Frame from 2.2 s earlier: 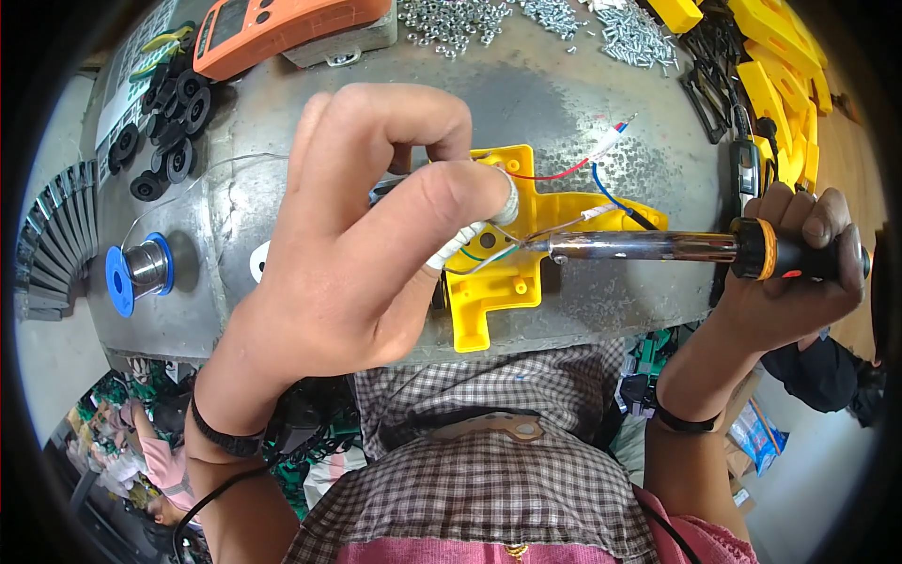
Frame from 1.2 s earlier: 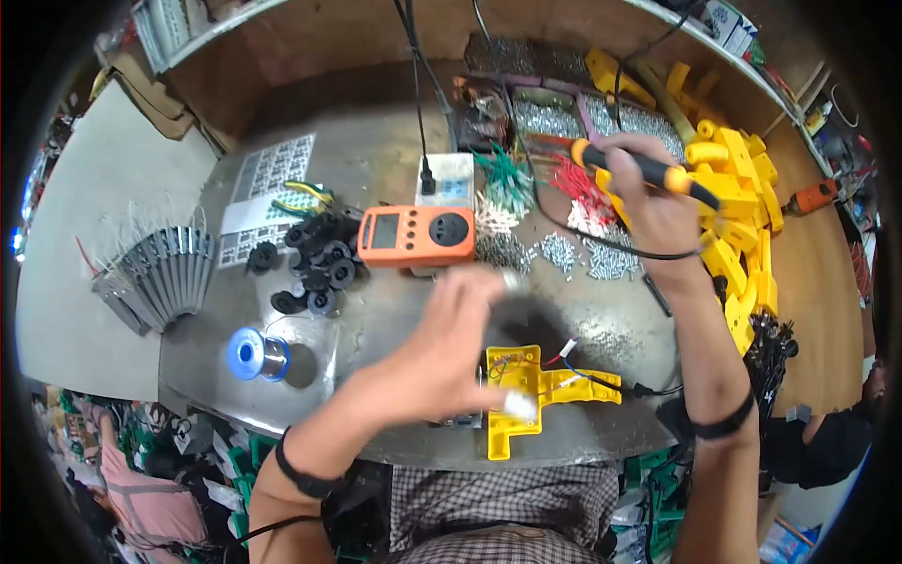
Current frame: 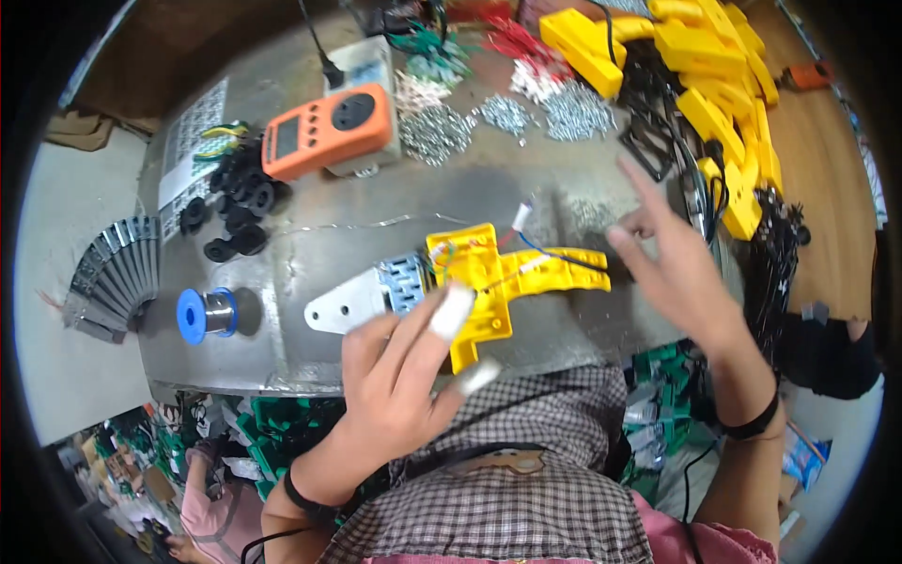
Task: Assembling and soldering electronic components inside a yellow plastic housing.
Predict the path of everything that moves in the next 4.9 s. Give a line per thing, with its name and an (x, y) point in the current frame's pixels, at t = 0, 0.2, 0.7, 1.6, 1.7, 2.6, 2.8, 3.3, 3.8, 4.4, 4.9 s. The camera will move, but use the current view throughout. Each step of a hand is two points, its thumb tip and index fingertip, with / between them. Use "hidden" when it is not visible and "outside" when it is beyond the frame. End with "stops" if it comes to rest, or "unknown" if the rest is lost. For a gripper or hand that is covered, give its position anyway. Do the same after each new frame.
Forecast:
yellow housing with metal heating plate: (472, 282) (484, 287) (503, 270) (491, 320) (488, 315) (484, 312) (487, 302) (470, 284) (461, 277) (455, 290) (480, 273)
black power cord: (585, 262) (585, 262) (585, 262) (585, 262) (585, 262) (585, 262) (585, 262) (620, 244) (653, 256) stops
green and brown wire with white sleeve: (533, 264) (533, 264) (532, 279) (532, 306) (510, 317) (506, 300) (495, 295) (488, 267) stops
left hand: (475, 361)/(452, 298) (504, 337)/(486, 261) (511, 330)/(539, 298) (463, 329)/(486, 305) (468, 322)/(486, 290) (459, 326)/(470, 296) (462, 312)/(468, 270) (430, 351)/(402, 251) (443, 346)/(383, 248) (431, 349)/(381, 264) (431, 385)/(363, 304)
right hand: (620, 231)/(626, 165) (622, 230)/(618, 209) (644, 237)/(634, 219) (542, 310)/(541, 296) (530, 323)/(523, 309) (540, 304)/(529, 287) (532, 296)/(522, 276) (628, 261)/(628, 238) (711, 140)/(706, 119) (716, 118)/(710, 104) (800, 122)/(792, 117)

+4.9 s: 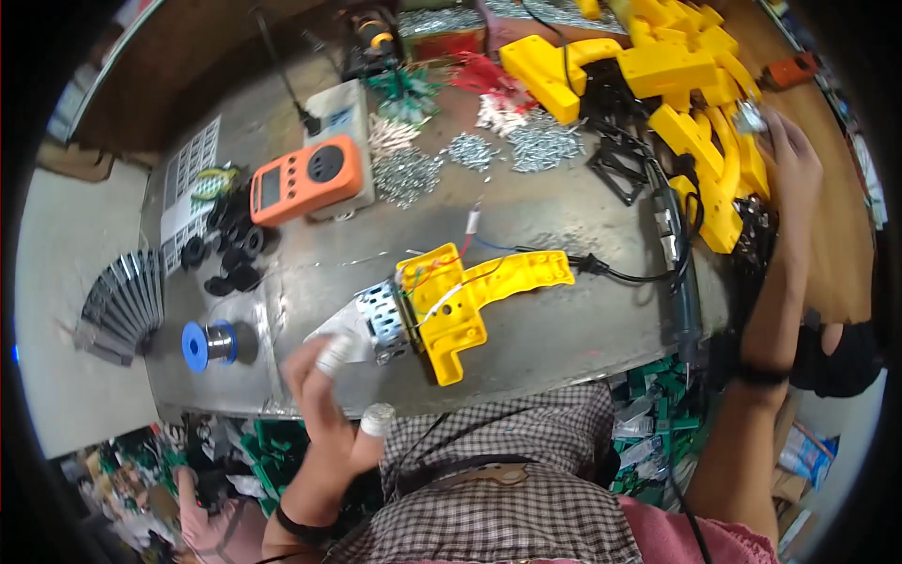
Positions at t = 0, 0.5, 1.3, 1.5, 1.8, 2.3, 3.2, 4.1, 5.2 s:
white square thermostat switch: (750, 118) (361, 436) (548, 447) (566, 418) (586, 378) (542, 381) (560, 383) (473, 361) (466, 342)
left hand: (394, 408)/(331, 339) (390, 441)/(374, 423) (385, 407)/(399, 371) (396, 493)/(433, 475) (403, 377)/(366, 276) (403, 377)/(368, 278) (402, 368)/(369, 278) (416, 320)/(423, 295) (413, 314)/(418, 284)
right hand: (773, 113)/(766, 109) (544, 472)/(548, 450) (513, 381)/(484, 363) (575, 475)/(534, 471) (576, 340)/(556, 314) (532, 337)/(511, 312) (526, 340)/(505, 328) (459, 383)/(462, 362) (471, 352)/(459, 299)

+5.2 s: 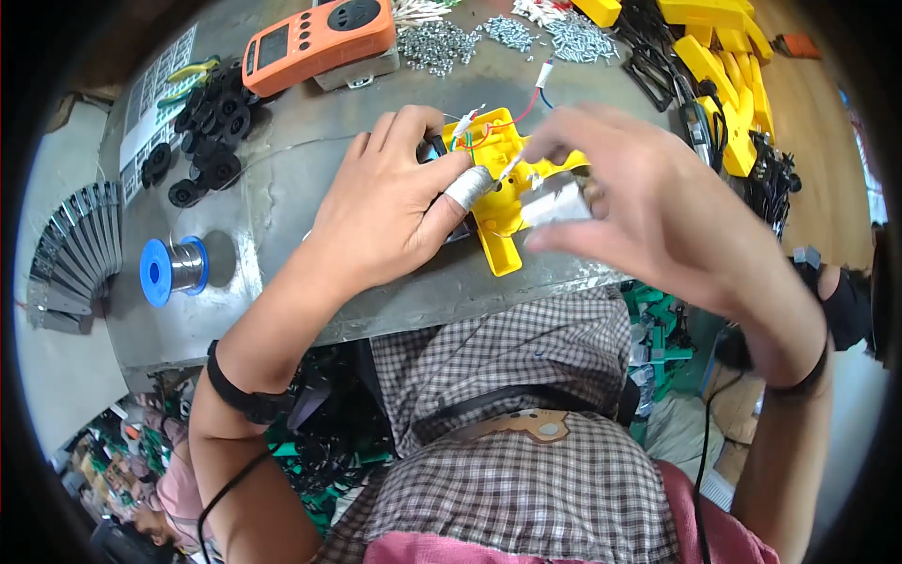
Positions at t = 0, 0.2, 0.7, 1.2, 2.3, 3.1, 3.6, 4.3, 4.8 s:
soldering iron with black and orange handle: hidden hidden hidden hidden hidden outside (649, 168) (642, 175) (640, 174)
yellow housing with metal heating plate: (493, 183) (498, 175) (492, 177) (494, 179) (503, 158) stops
strand of solder wire: (317, 140) (317, 140) (317, 140) (317, 140) (317, 140) (463, 93) (489, 156) (498, 151) (407, 90)
white square thermostat switch: (555, 206) (528, 216) (530, 184) (528, 197) (526, 187) (520, 207) stops
left hand: (462, 186)/(461, 156) (463, 188)/(464, 158) (459, 192)/(462, 165) (460, 207)/(460, 173) (426, 182)/(429, 101) (427, 85)/(436, 64) (448, 140)/(462, 123) (455, 143)/(472, 125) (467, 166)/(433, 107)
right hand: (558, 221)/(546, 153) (526, 247)/(526, 189) (529, 222)/(536, 154) (562, 212)/(513, 182) (542, 210)/(506, 154) (740, 6)/outside (708, 130)/(684, 140) (702, 144)/(687, 142) (697, 154)/(687, 141)

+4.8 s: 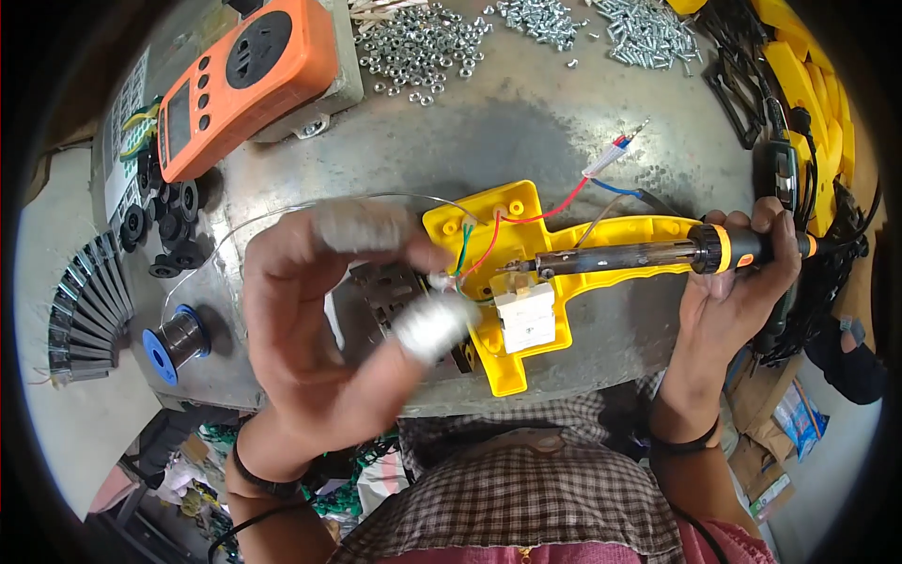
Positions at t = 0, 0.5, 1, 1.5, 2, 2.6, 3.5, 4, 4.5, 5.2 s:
soldering iron with black and orange handle: (698, 250) (697, 259) (695, 262) (705, 260) (719, 268) (721, 276) (715, 273) (710, 265) (698, 255) (698, 247)
red and green wires with white sleeve: (443, 282) (496, 253) (511, 260) hidden hidden hidden hidden hidden (499, 243) (504, 248)
left hand: (445, 318)/(388, 232) (435, 247)/(476, 221) (418, 267)/(488, 225) (441, 266)/(497, 223) (459, 262)/(494, 235) (457, 279)/(500, 235) (459, 276)/(500, 236) (443, 270)/(501, 236) (354, 214)/(388, 114) (421, 255)/(435, 238)
right hand: (775, 245)/(769, 223) (722, 253)/(789, 219) (755, 244)/(790, 212) (729, 260)/(793, 222) (756, 256)/(794, 226) (804, 243)/(781, 245) (798, 240)/(771, 242) (799, 233)/(771, 235) (787, 228)/(758, 223) (790, 221)/(758, 221)

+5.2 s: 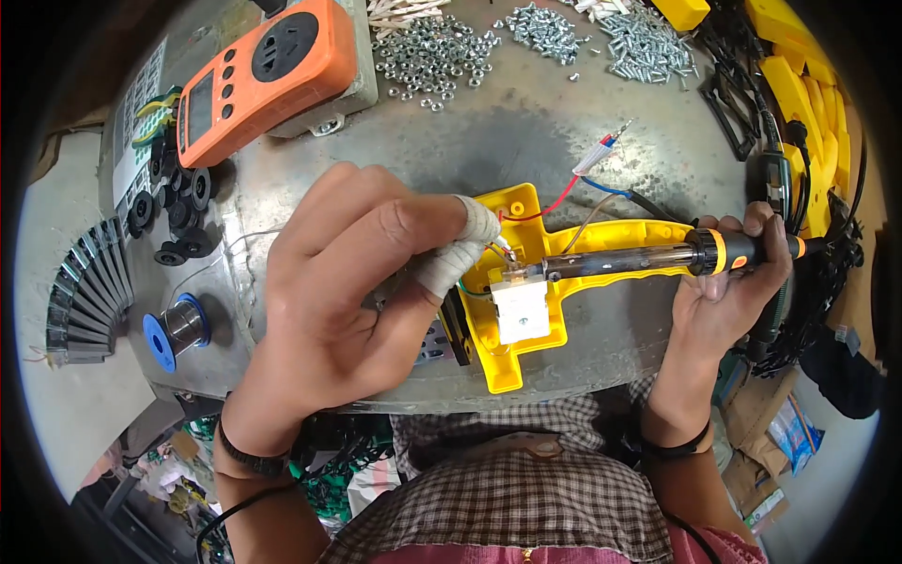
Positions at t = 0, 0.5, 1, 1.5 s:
red and blue wires with white sleeve: (592, 158) (592, 158) (576, 145) (526, 236)
left hand: (423, 251)/(437, 233) (434, 248)/(450, 238) (556, 144)/(583, 145) (512, 261)/(503, 153)
right hand: (780, 227)/(748, 227) (778, 239)/(755, 225) (777, 229)/(740, 235) (730, 262)/(793, 248)

